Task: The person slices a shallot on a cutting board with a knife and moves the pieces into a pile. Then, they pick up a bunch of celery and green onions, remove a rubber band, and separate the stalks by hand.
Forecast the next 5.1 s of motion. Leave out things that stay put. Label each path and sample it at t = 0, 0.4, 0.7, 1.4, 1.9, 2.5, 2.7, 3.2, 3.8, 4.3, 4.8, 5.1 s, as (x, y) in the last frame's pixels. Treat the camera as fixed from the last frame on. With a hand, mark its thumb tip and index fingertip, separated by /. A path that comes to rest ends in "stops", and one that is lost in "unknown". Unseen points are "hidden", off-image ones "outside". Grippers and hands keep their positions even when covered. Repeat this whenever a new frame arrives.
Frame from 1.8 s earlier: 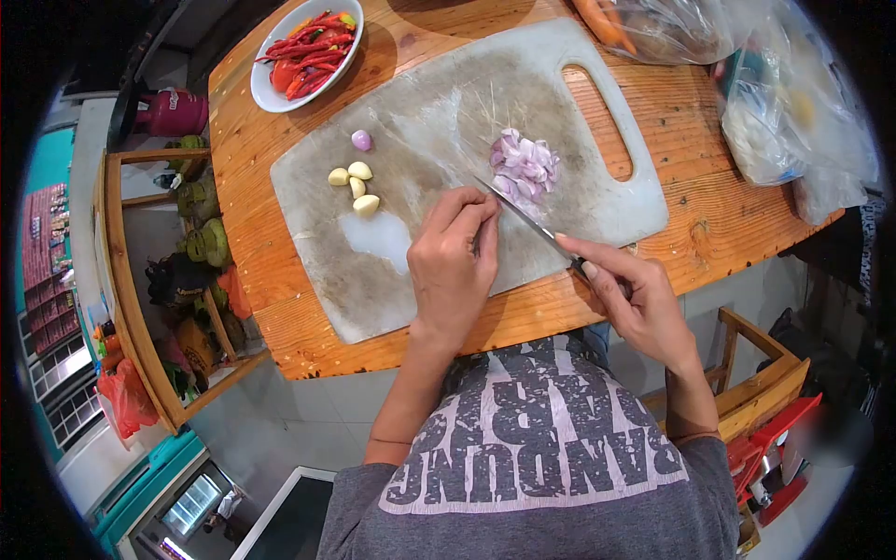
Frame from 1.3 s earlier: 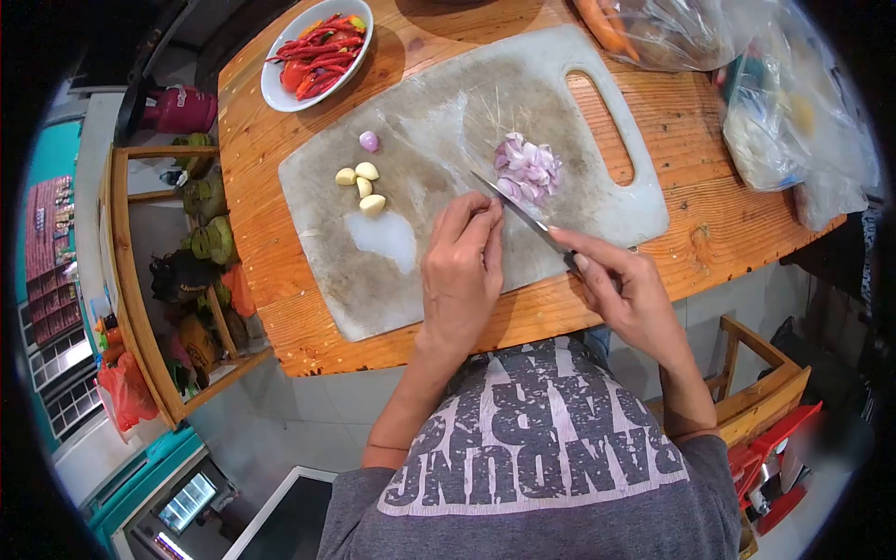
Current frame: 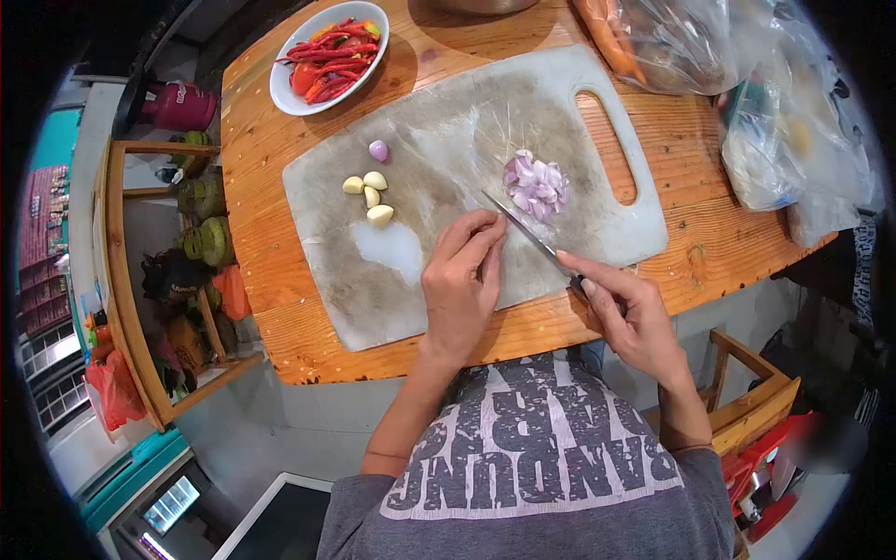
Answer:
black-handled kitchen knife: (552, 253) (539, 247) (547, 248) (587, 231) (596, 239) (651, 267) (647, 266) (586, 264) (571, 259) (614, 255) (706, 226) (709, 225)
small peeled purple shallot: (378, 150) (378, 150) (378, 150) (378, 150) (378, 150) (378, 150) (378, 150) (405, 162) (444, 180) (480, 199) stops
left hand: (495, 237)/(501, 219) (497, 241)/(501, 224) (500, 237)/(501, 221) (541, 256)/(589, 220) (549, 239)/(577, 219) (528, 200)/(549, 185) (528, 194)/(546, 164) (430, 165)/(437, 138) (445, 194)/(450, 162) (458, 236)/(446, 191) (301, 262)/(306, 251) (302, 248)/(286, 234)
right hand: (587, 285)/(562, 251) (570, 277)/(546, 243) (579, 285)/(558, 251) (601, 268)/(637, 197) (612, 279)/(644, 207) (670, 313)/(697, 253) (671, 313)/(684, 271) (619, 297)/(601, 262) (593, 301)/(576, 259) (618, 298)/(620, 247) (686, 266)/(718, 236) (677, 260)/(714, 235)

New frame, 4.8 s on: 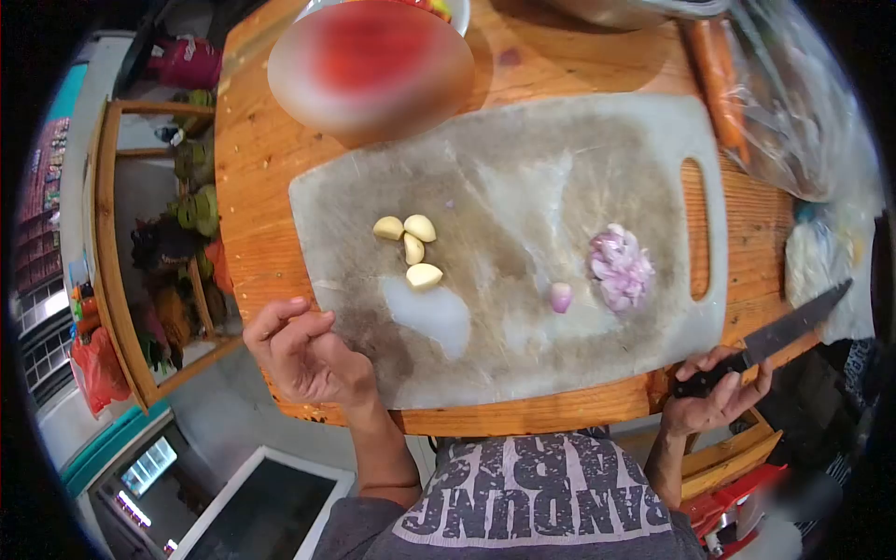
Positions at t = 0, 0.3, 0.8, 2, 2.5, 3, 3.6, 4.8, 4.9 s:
black-handled kitchen knife: (763, 342) (764, 339) (776, 363) (743, 271) (736, 268) (724, 277) (726, 270) stops
left hand: (315, 326)/(323, 316) (315, 304)/(295, 285) (327, 305)/(295, 293) (444, 170)/(436, 148) (422, 151)/(421, 132) (436, 154)/(426, 149) (430, 158)/(421, 148) (438, 133)/(427, 129) (436, 133)/(427, 128)
right hand: (734, 378)/(769, 352) (729, 370)/(763, 344) (749, 390)/(775, 361) (714, 313)/(744, 273) (706, 314)/(731, 271) (702, 318)/(723, 275) (701, 311)/(720, 271) stops

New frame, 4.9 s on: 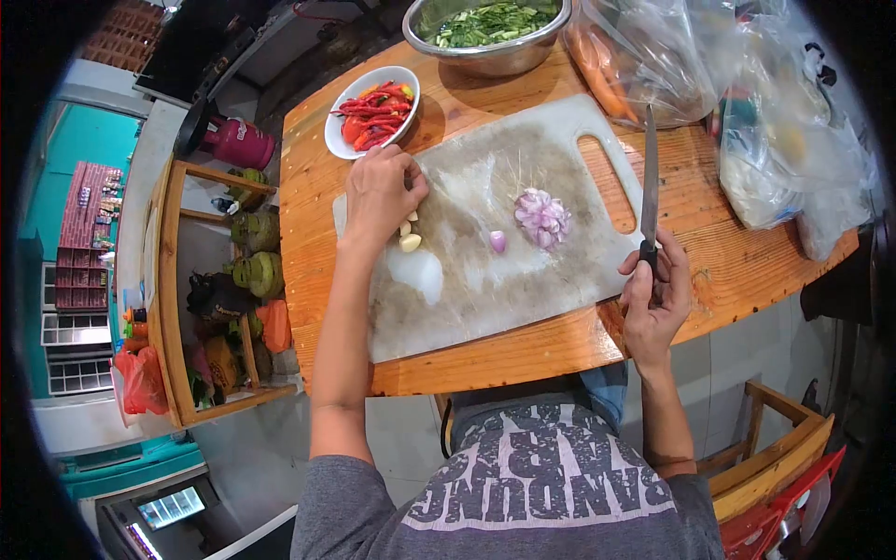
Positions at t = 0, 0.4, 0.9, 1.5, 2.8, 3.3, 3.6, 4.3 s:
black-handled kitchen knife: (648, 221) (651, 222) (660, 223) (677, 222) (566, 294) (585, 264) (574, 256) (579, 249)
left hand: (418, 179)/(412, 177) (328, 209)/(328, 192) (288, 314)/(288, 323) (279, 350)/(270, 346) (505, 259)/(502, 233) (475, 270)/(449, 245) (365, 310)/(324, 291) (299, 288)/(311, 289)
right hand: (639, 263)/(648, 225) (640, 266)/(652, 224) (650, 267)/(669, 218) (673, 264)/(688, 220) (595, 333)/(569, 286) (611, 301)/(594, 253) (597, 292)/(583, 246) (596, 295)/(585, 250)

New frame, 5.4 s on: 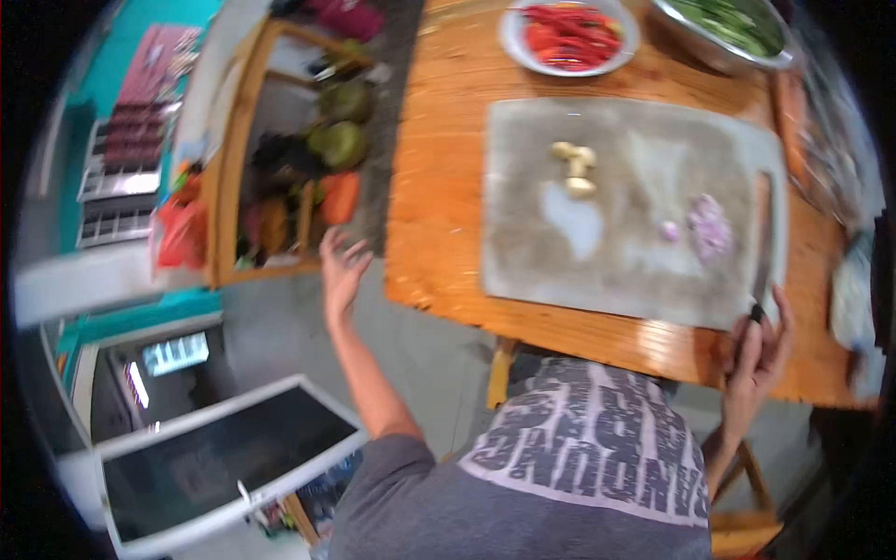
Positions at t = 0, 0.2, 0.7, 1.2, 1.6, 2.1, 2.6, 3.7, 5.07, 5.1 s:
black-handled kitchen knife: (762, 280) (755, 271) (733, 283) (705, 288) (710, 299) (712, 296) (707, 292) (711, 289) (703, 282) (702, 281)
left hand: (371, 256)/(335, 226) (358, 236)/(347, 215) (431, 196)/(412, 179) (684, 241)/(688, 227) (683, 239)/(689, 227) (688, 243)/(692, 228) (683, 245)/(687, 229) stops
right hand: (754, 321)/(776, 283) (753, 310)/(776, 271) (734, 332)/(740, 285) (699, 346)/(713, 290) (704, 357)/(719, 302) (704, 360)/(723, 299) (707, 350)/(715, 293) (709, 347)/(716, 291) (705, 340)/(711, 285) (705, 339)/(711, 284)

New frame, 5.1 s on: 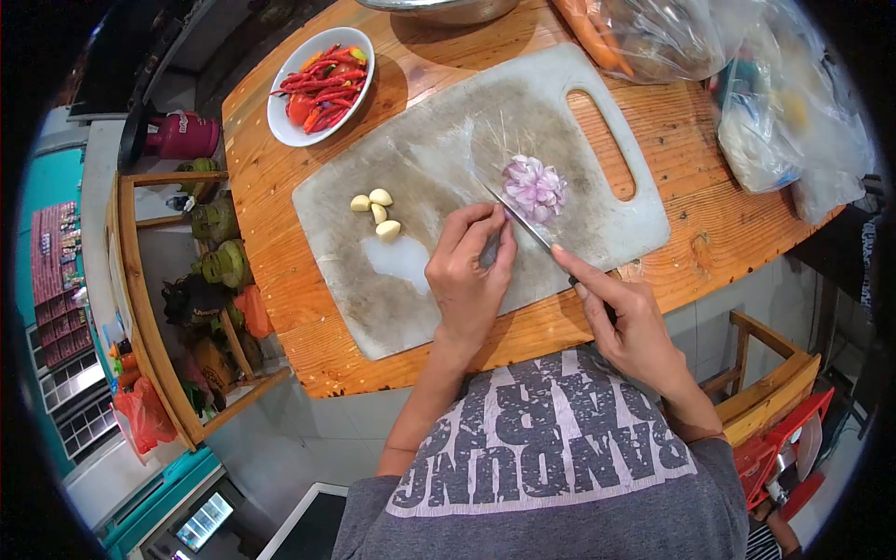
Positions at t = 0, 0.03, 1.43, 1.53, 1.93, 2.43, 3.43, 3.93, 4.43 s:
black-handled kitchen knife: (549, 248) (547, 248) (552, 244) (551, 248) (564, 239) (582, 240) (619, 264) (620, 261) (637, 254)
left hand: (505, 227)/(500, 214) (505, 227)/(500, 214) (510, 234)/(502, 214) (504, 236)/(499, 218) (497, 244)/(517, 220) (523, 246)/(557, 208) (503, 232)/(543, 195) (505, 229)/(539, 196) (513, 204)/(508, 193)
right hand: (585, 298)/(557, 247) (584, 298)/(556, 246) (585, 282)/(563, 238) (580, 287)/(558, 244) (589, 284)/(598, 230) (605, 284)/(619, 230) (647, 307)/(654, 282) (651, 301)/(656, 274) (660, 294)/(645, 255)

